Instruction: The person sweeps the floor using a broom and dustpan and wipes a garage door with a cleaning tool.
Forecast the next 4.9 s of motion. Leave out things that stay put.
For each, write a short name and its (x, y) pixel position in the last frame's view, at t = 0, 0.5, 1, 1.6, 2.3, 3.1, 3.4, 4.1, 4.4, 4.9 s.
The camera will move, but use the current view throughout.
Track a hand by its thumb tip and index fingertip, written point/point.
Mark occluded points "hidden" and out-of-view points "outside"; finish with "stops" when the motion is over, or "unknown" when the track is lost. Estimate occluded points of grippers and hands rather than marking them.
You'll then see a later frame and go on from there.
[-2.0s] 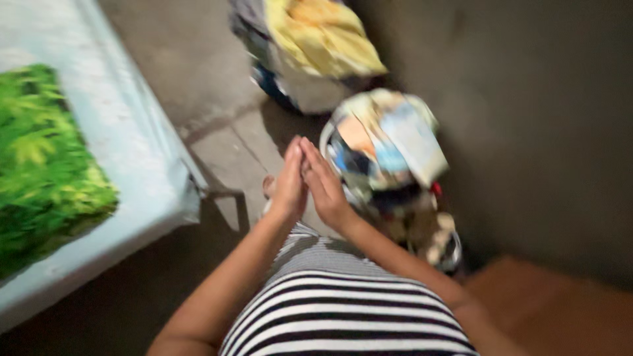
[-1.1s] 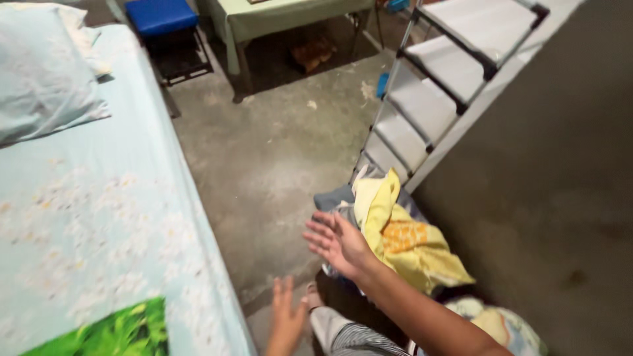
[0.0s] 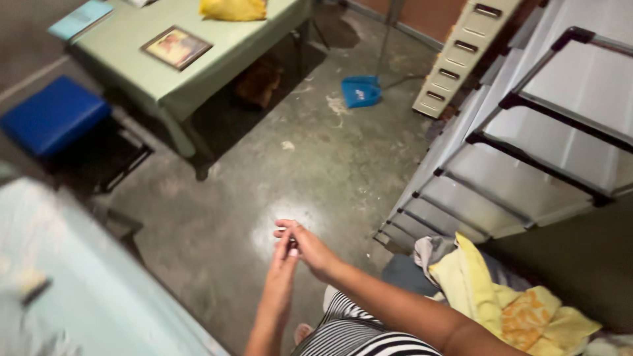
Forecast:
blue long-handled dustpan: (361, 91) (361, 91) (361, 91) (361, 91) (365, 71) (329, 84) (320, 92) (332, 95) (331, 87) (333, 75)
left hand: (292, 252)/(290, 232) (324, 117)/(329, 108) (357, 31)/(365, 31) outside outside outside/(354, 0) (342, 10)/(339, 13) (345, 10)/(337, 15) (343, 10)/(336, 12) outside
right hand: (297, 225)/(278, 224) (336, 96)/(316, 106) (369, 21)/(357, 29) outside outside outside/(354, 3) (345, 11)/(341, 12) outside outside outside

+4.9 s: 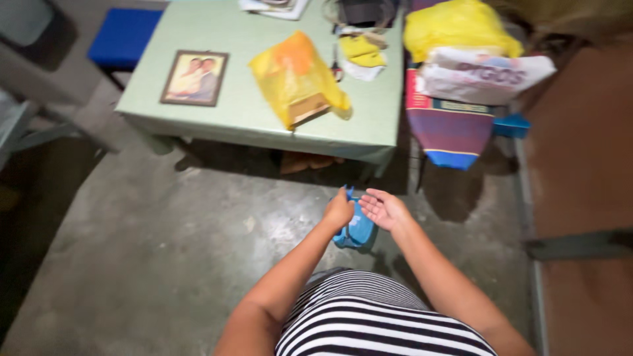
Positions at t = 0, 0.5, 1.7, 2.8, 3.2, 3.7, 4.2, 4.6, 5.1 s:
blue long-handled dustpan: (356, 225) (332, 192) (213, 173) (222, 188) stops
purple patterned ironing board: (450, 99) (450, 99) (450, 99) (450, 99) (450, 99) (450, 99) (450, 99) (445, 77) (457, 92)
left hand: (351, 202)/(343, 187) (343, 201)/(337, 184) (206, 162)/(201, 148) (148, 154)/(136, 142) (224, 122)/(226, 112) (353, 150)/(362, 147) (400, 160)/(401, 148) (411, 136)/(409, 136) (414, 159)/(408, 156)
right hand: (375, 192)/(369, 192) (352, 195)/(349, 195) (218, 155)/(216, 157) (181, 145)/(180, 149) (250, 134)/(246, 134) (376, 156)/(372, 155) (440, 174)/(428, 182) (450, 169)/(449, 172) (456, 189)/(458, 189)

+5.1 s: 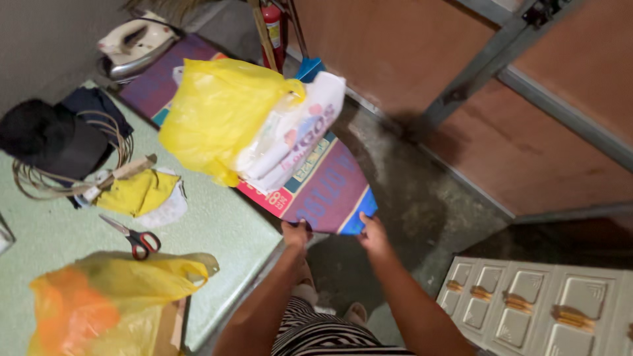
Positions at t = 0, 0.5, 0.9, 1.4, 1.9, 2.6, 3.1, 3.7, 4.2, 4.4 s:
purple patterned ironing board: (272, 153) (322, 202) (347, 255) (359, 341) outside outside outside outside stops
left hand: (303, 218)/(295, 219) (350, 259)/(339, 254) (365, 305)/(354, 297) outside outside outside outside outside outside outside
right hand: (359, 209)/(359, 206) (409, 259)/(411, 260) (427, 311)/(427, 312) outside outside outside outside outside outside outside

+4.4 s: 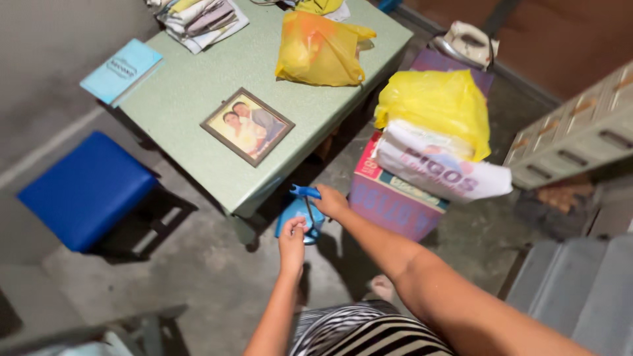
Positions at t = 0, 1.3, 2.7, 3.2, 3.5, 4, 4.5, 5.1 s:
blue long-handled dustpan: (301, 217) outside (563, 135) (563, 50) (542, 21) (500, 4) (482, 7) (470, 24)
left hand: (299, 224)/(303, 219) (479, 337)/(480, 329) (617, 110)/(608, 114) (591, 47)/(586, 43) (574, 2)/(569, 2) outside outside/(481, 2) (479, 24)/(463, 32)
right hand: (315, 199)/(315, 192) outside (623, 102)/(612, 114) (593, 31)/(589, 34) outside/(571, 4) outside outside (461, 36)/(455, 43)

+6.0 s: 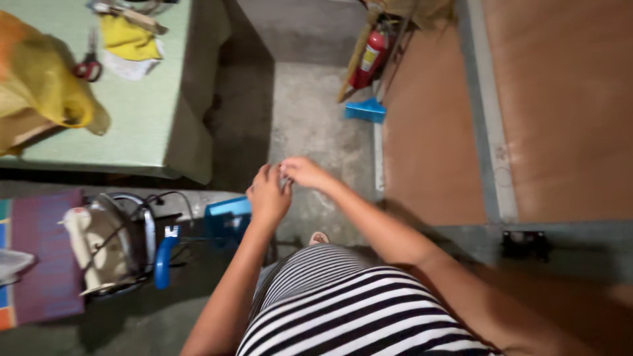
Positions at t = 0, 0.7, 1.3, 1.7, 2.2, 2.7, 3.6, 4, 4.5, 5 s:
blue plastic broom with metal handle: (368, 107) (368, 107) (368, 107) (368, 107) (387, 89) (384, 88) (300, 119) (309, 115) (300, 114) (262, 129)
fan-shaped straw broom: (376, 18) (376, 18) (376, 18) (376, 18) (376, 18) (376, 18) (376, 18) (373, 10) (336, 36) (272, 37)
left hand: (289, 185)/(276, 164) (359, 109)/(356, 93) (345, 37)/(347, 32) (361, 16)/(363, 13) (371, 7)/(372, 6) (369, 5)/(370, 4) (348, 9)/(349, 7) outside (342, 1)/outside (281, 33)/(278, 38)
right hand: (284, 169)/(280, 171) (357, 92)/(350, 95) (360, 42)/(354, 44) outside outside outside outside outside (334, 20)/(334, 24) (271, 28)/(278, 43)

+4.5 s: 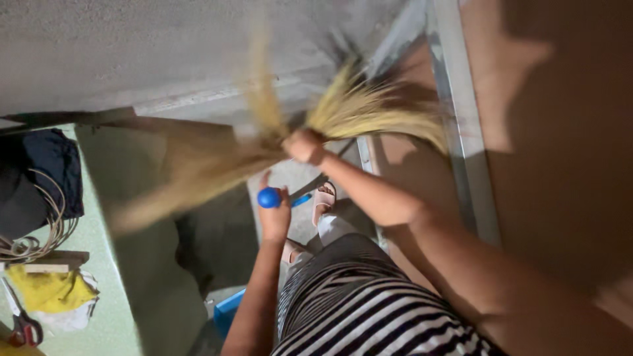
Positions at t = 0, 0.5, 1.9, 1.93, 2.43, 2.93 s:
blue plastic broom with metal handle: (277, 200) (238, 222) (237, 217) (237, 217) (293, 184) (349, 143)
fan-shaped straw broom: (292, 138) (210, 198) (230, 230) (230, 230) (232, 232) (203, 241)
left hand: (286, 188)/(275, 172) (221, 214)/(220, 220) (231, 231)/(226, 225) (233, 231)/(228, 224) (252, 233)/(226, 226) (205, 242)/(189, 235)
right hand: (284, 145)/(285, 144) (207, 226)/(222, 225) (238, 226)/(235, 228) (240, 225)/(237, 228) (279, 212)/(280, 207) (344, 167)/(350, 168)

